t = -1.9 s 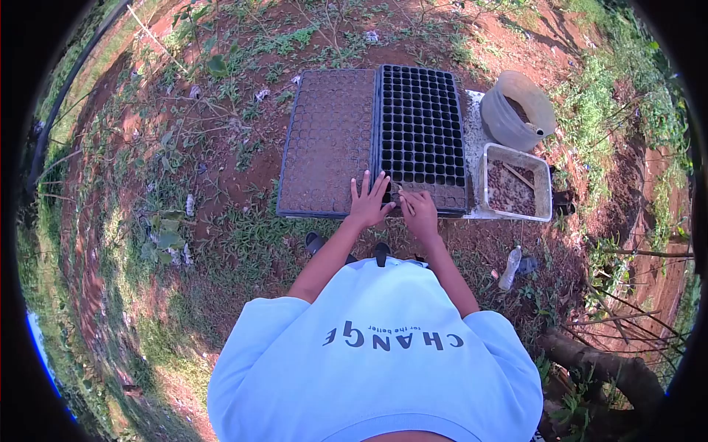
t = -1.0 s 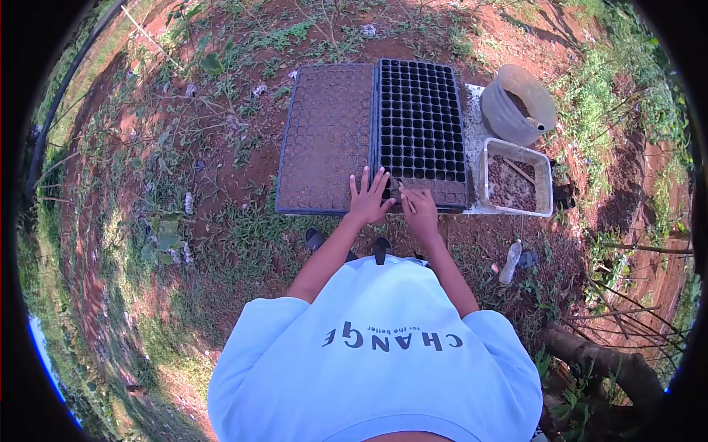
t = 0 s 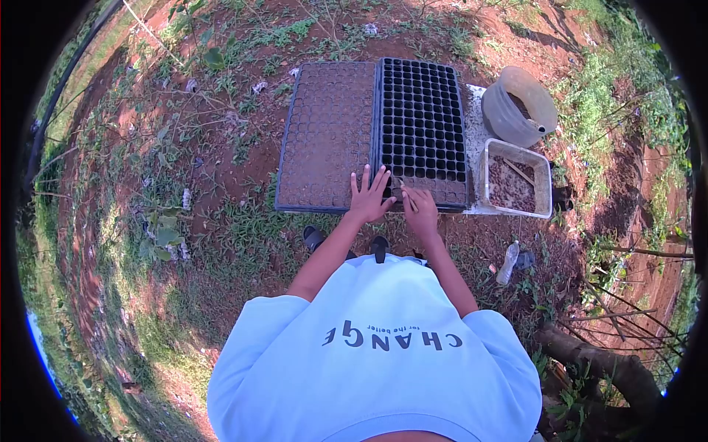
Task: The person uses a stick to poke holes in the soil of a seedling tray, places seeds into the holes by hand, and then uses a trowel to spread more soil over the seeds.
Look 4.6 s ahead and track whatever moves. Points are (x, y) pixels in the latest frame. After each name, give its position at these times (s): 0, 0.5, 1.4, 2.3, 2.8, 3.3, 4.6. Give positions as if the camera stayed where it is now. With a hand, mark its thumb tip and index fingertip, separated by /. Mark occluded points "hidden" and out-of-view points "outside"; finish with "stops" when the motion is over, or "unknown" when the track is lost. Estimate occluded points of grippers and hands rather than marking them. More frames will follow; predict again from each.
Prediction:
thin wooden poking stick: (407, 196) (407, 195) (420, 193) (436, 179) stops
right hand: (405, 195)/(404, 187) (406, 195)/(404, 188) (417, 192)/(415, 185) (436, 207)/(449, 191) (455, 229)/(463, 218) (508, 228)/(515, 219) (520, 202)/(519, 198)

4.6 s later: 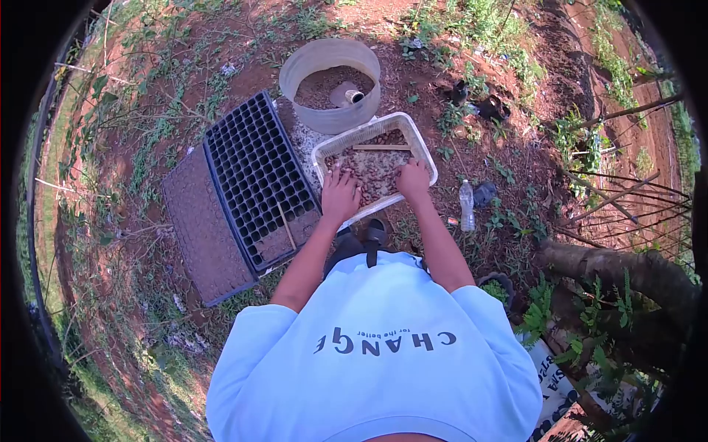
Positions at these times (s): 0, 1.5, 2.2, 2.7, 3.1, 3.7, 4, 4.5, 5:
left hand: (358, 189)/(354, 180) (277, 234)/(277, 224) (257, 257)/(248, 241) (261, 258)/(250, 240) unknown
right hand: (400, 177)/(399, 172) (323, 212)/(325, 204) (271, 246)/(269, 240) (261, 245)/(259, 240) (267, 254)/(260, 246) (271, 253)/(262, 241) (271, 254)/(261, 244) (284, 235)/(285, 223) (287, 234)/(284, 223)

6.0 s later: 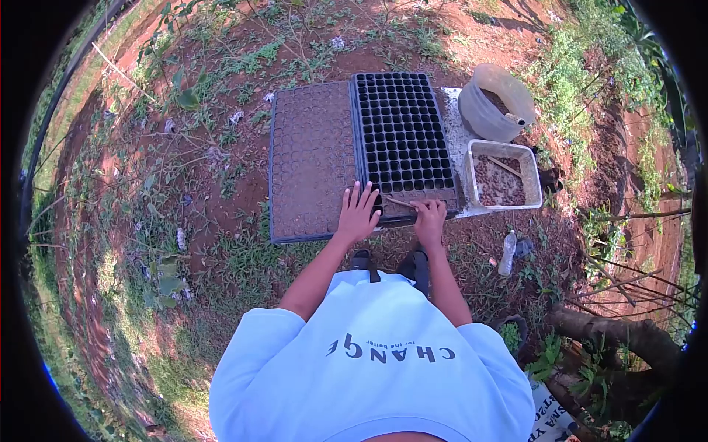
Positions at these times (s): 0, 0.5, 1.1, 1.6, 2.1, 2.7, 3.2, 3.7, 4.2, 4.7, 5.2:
thin wooden poking stick: (403, 203) (401, 207) (403, 204) (403, 201) (417, 198) (430, 189) (440, 196) (440, 196) (440, 196) (440, 196) hidden
right hand: (419, 211)/(412, 204) (418, 215)/(413, 207) (414, 215)/(411, 208) (416, 212)/(413, 204) (423, 210)/(423, 202) (434, 200)/(437, 196) (482, 207)/(484, 201) (517, 187)/(518, 179) (519, 122)/(522, 115) (504, 117)/(507, 109) (499, 119)/(504, 118)

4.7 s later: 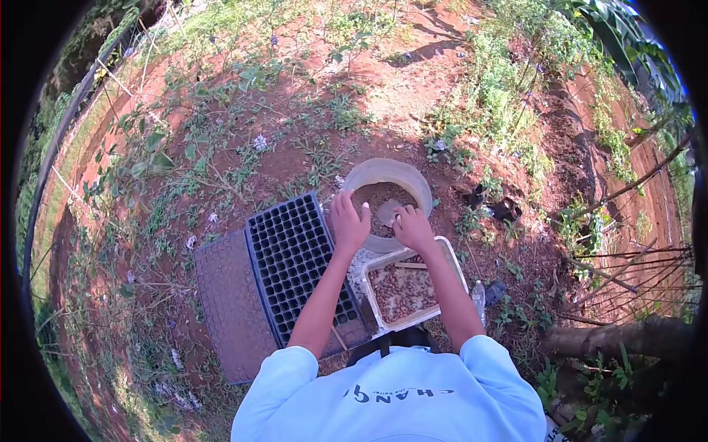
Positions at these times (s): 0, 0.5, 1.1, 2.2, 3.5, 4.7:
metal garden trowel: (391, 214) (393, 212) (399, 197) (389, 184) (381, 207) (405, 211)
left hand: (364, 207)/(350, 190) (360, 204)/(336, 184) (357, 207)/(337, 184) (359, 207)/(338, 184) (357, 207)/(337, 184) (349, 224)/(330, 215)
right hand: (394, 224)/(397, 209) (391, 225)/(401, 216) (406, 211)/(405, 199) (405, 193)/(397, 188) (393, 206)/(395, 205) (424, 221)/(425, 212)

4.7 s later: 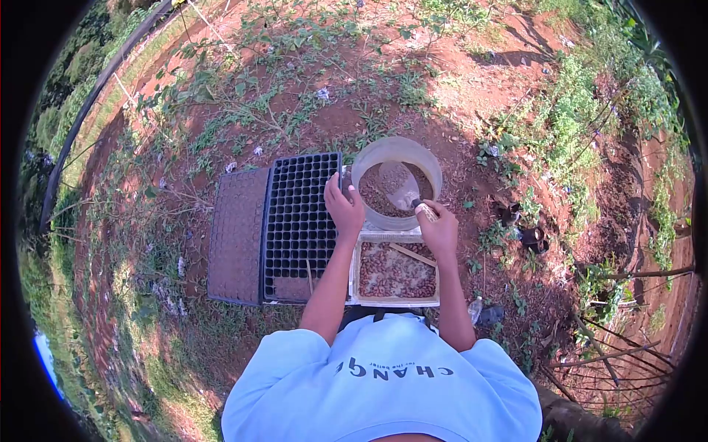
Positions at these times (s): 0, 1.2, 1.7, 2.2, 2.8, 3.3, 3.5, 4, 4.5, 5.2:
metal garden trowel: (405, 193) (293, 296) (286, 299) (269, 304) (269, 302) (269, 299) (270, 299) (269, 299) (271, 301) (292, 293)
left hand: (351, 188)/(336, 174) (262, 304)/(258, 290) (267, 305)/(263, 288) (268, 305)/(269, 289) (266, 304)/(270, 290) (268, 304)/(271, 289) (268, 304)/(271, 289) (267, 305)/(270, 289) stops
right hand: (419, 210)/(426, 202) (305, 315)/(312, 309) (291, 316)/(298, 309) (272, 321)/(280, 313) (272, 320)/(281, 311) (272, 319)/(280, 309) (272, 320)/(280, 310) (273, 322)/(280, 313) (275, 325)/(280, 316) (300, 321)/(308, 313)

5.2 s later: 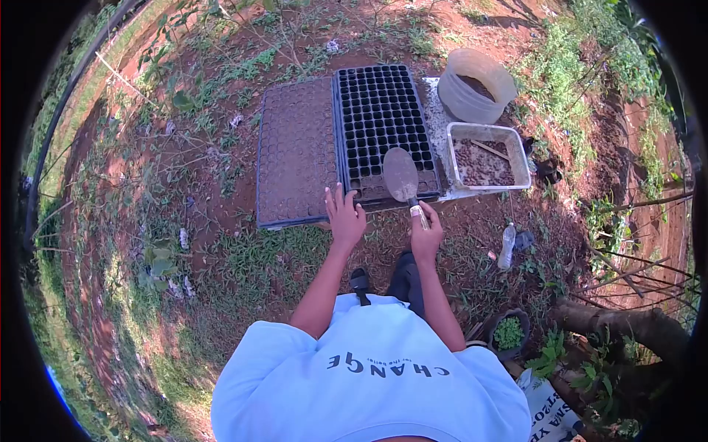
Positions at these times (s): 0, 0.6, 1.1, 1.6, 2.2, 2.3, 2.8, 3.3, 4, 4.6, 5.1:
metal garden trowel: (403, 180) (495, 131) (520, 85) (490, 75) (480, 85) (478, 84) (473, 80) (474, 77) (480, 76) (491, 75) (479, 78)
right hand: (416, 212)/(422, 203) (506, 165)/(507, 158) (533, 102)/(536, 97) (491, 82)/(497, 82) (486, 83)/(487, 86) (485, 83)/(487, 86) (484, 81)/(485, 83) (480, 80)/(482, 80) (491, 79)/(492, 81) (499, 85)/(501, 82) (478, 87)/(481, 86)

